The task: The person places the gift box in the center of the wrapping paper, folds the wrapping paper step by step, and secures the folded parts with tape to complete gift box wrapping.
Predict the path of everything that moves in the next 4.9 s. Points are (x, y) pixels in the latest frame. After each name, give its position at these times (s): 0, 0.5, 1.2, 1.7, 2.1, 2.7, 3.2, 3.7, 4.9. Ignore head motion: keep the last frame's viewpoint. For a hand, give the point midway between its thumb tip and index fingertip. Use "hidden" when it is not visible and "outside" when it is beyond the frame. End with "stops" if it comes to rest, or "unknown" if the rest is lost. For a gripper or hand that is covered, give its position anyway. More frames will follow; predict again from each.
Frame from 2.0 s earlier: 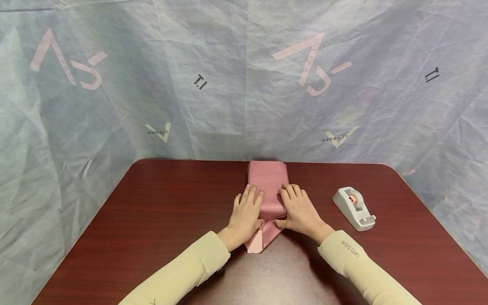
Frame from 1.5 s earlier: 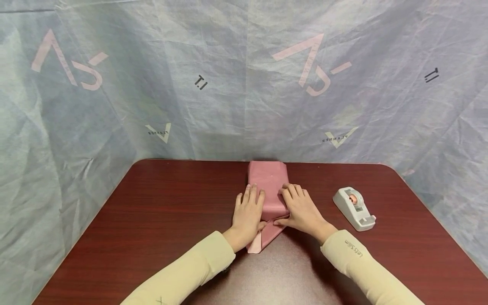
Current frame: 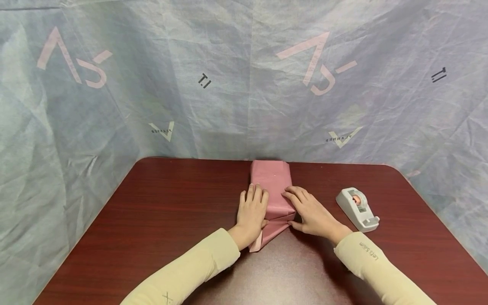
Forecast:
left hand: (268, 209) (268, 209) (267, 209) (268, 208) (267, 207) (263, 204) (252, 219) (253, 223) (254, 229)

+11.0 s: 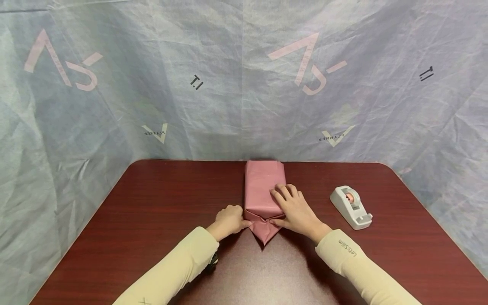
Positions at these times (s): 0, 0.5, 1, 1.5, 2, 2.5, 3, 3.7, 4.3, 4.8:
left hand: (247, 224) (248, 223) (250, 222) (250, 221) (250, 222) (249, 224) (247, 221) (248, 223) (250, 213) (262, 204)

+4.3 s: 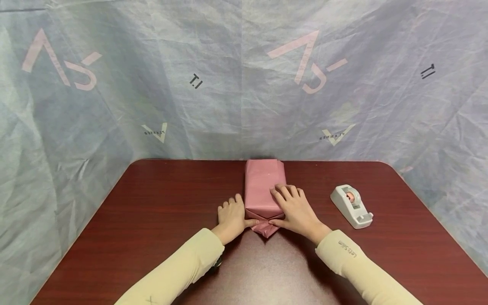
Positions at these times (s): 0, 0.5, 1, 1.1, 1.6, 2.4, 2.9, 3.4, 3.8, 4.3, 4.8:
left hand: (250, 212) (262, 204) (262, 204) unknown
right hand: (271, 206) (271, 206) (272, 219) (272, 226) (277, 248) (278, 250) (275, 243) (275, 241) (274, 240) (273, 241) (273, 231)

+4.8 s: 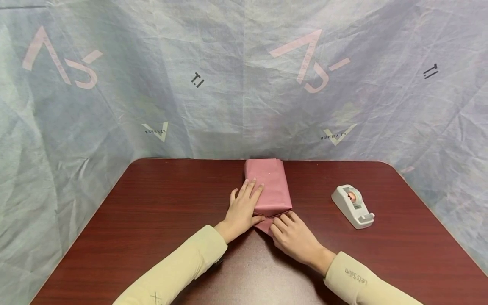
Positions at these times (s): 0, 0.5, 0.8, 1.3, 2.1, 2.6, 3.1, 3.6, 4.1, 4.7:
left hand: (265, 202) (264, 201) (261, 201) (263, 206) (265, 202) (266, 199) (266, 199) (264, 203) (257, 205) (246, 220)
right hand: (274, 231) (275, 221) (274, 216) (277, 212) (282, 207) (279, 206) stops

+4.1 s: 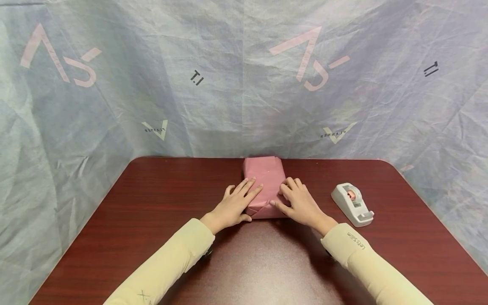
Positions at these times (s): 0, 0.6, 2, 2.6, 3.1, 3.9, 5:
left hand: (257, 203) (246, 219) (245, 220) (245, 220) (256, 198) (262, 194) (262, 193)
right hand: (277, 200) (277, 201) (277, 201) (278, 201) (276, 201) (279, 199) (363, 204)

